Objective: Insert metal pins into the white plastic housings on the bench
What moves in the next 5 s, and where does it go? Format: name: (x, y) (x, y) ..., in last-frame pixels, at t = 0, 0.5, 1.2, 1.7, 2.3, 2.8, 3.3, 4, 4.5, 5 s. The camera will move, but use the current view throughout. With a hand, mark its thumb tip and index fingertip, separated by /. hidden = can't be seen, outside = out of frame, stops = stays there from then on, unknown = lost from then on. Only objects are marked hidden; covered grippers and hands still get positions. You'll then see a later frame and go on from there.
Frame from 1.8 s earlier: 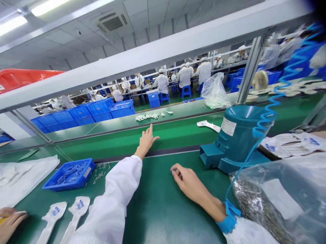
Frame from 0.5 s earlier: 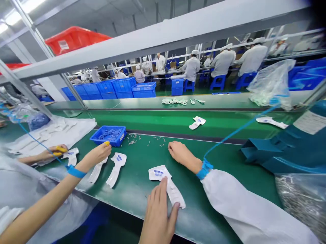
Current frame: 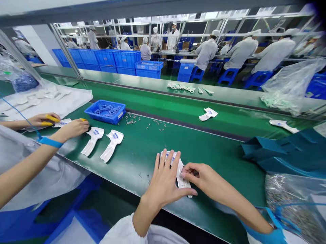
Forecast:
white plastic housing with blue inserts: (178, 171) (183, 169) (183, 169) (177, 172) (182, 174) (189, 176) (195, 175) (183, 172) (180, 171) (190, 180)
small metal pin: hidden hidden hidden hidden (186, 152) (185, 170) (185, 168) hidden hidden hidden
left hand: (198, 195)/(180, 153) (207, 204)/(188, 155) (193, 178)/(172, 148) (184, 172)/(167, 148) (192, 181)/(179, 152) (183, 172)/(184, 156) (183, 172)/(184, 156) (206, 194)/(184, 157) (201, 192)/(181, 156) (191, 193)/(180, 157)
right hand: (181, 172)/(182, 179) (182, 170)/(184, 174) (177, 140)/(173, 135) (173, 133)/(170, 134) (188, 151)/(184, 147) (186, 168)/(183, 162) (187, 168)/(183, 160) (186, 173)/(182, 169) (184, 173)/(181, 172) (190, 158)/(187, 152)

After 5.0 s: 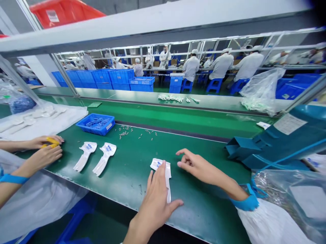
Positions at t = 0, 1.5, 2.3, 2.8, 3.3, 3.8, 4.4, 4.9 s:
white plastic housing with blue inserts: (165, 178) (205, 108) (240, 128) stops
white plastic housing with blue inserts: (104, 158) (104, 158) (108, 157) (156, 171) (162, 176) (175, 187) (177, 181) (177, 177)
white plastic housing with blue inserts: (85, 155) (85, 155) (87, 153) (127, 167) (132, 167) stops
left hand: (182, 198)/(167, 161) (191, 119)/(191, 114) (110, 157)/(101, 150) (158, 173)/(146, 160) (171, 194)/(168, 171) (189, 232)/(184, 188) (191, 232)/(185, 179) (193, 217)/(183, 173)
right hand: (178, 163)/(176, 157) (194, 148)/(188, 147) (174, 156)/(170, 150) (151, 143)/(149, 134) (177, 145)/(171, 141) (190, 146)/(187, 145) (192, 152)/(192, 154) (190, 155)/(186, 154)

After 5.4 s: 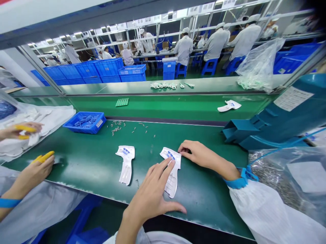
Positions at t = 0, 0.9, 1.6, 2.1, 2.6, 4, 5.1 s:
white plastic housing with blue inserts: (172, 171) (167, 165) (165, 166) (164, 166) (164, 166) (160, 167) (162, 166)
left hand: (188, 216)/(175, 161) (189, 199)/(163, 151) (190, 201)/(162, 152) (190, 201)/(162, 152) (190, 202)/(163, 152) (184, 193)/(158, 154) (182, 188)/(166, 155)
right hand: (181, 152)/(179, 154) (175, 160)/(174, 164) (170, 167)/(174, 173) (169, 167)/(174, 174) (168, 168)/(174, 174) (166, 151)/(163, 150) (175, 169)/(177, 175)

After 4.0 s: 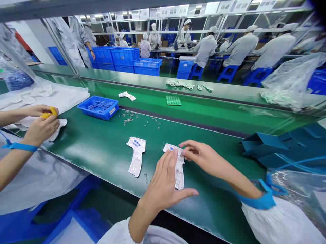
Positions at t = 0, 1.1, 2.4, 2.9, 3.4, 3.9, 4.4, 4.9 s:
white plastic housing with blue inserts: (178, 165) (180, 165) (180, 156) (190, 148) (202, 103) (227, 108) stops
white plastic housing with blue inserts: (137, 155) (137, 155) (137, 155) (137, 155) (137, 155) (137, 154) (138, 154) (161, 166)
left hand: (199, 196)/(177, 151) (195, 191)/(183, 154) (196, 161)/(183, 138) (190, 141)/(185, 128) (203, 96)/(197, 92) (188, 111)/(183, 107) (138, 166)/(139, 152) (160, 176)/(161, 157)
right hand: (182, 150)/(178, 148) (190, 170)/(190, 176) (200, 144)/(196, 145) (201, 147)/(195, 149) (201, 145)/(195, 147) (201, 146)/(194, 145) (164, 131)/(160, 125) (177, 134)/(172, 132)

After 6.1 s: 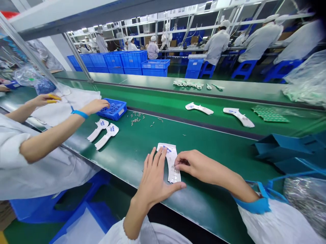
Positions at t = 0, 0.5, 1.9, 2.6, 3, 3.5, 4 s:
white plastic housing with blue inserts: (171, 161) (170, 161) (169, 162) (169, 161) (169, 161) (174, 150) (202, 107)
left hand: (187, 188)/(168, 149) (196, 190)/(172, 145) (194, 188)/(174, 146) unknown
right hand: (177, 165)/(178, 170) (176, 163)/(177, 166) (174, 166)/(180, 171) (175, 164)/(180, 165) (174, 166)/(178, 162) (199, 145)/(199, 148) (201, 146)/(198, 150)

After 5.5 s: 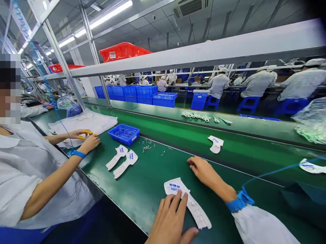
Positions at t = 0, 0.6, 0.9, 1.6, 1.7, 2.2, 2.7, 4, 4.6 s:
white plastic housing with blue inserts: (187, 201) (203, 206) (204, 204) (206, 204) (206, 205) (208, 207) (203, 205) (195, 203) (198, 204)
left hand: (200, 236)/(188, 195) outside/(200, 191) outside/(202, 188) (205, 216)/(211, 203) (205, 217)/(212, 203) (212, 224)/(209, 197) outside/(204, 188) outside/(198, 186) outside/(200, 189)
right hand: (192, 165)/(187, 164) (205, 194)/(204, 196) (205, 207)/(203, 206) (208, 212)/(202, 199) (208, 213)/(201, 199) (210, 211)/(200, 195) (210, 213)/(198, 202) (185, 165)/(182, 166) (206, 213)/(211, 222)

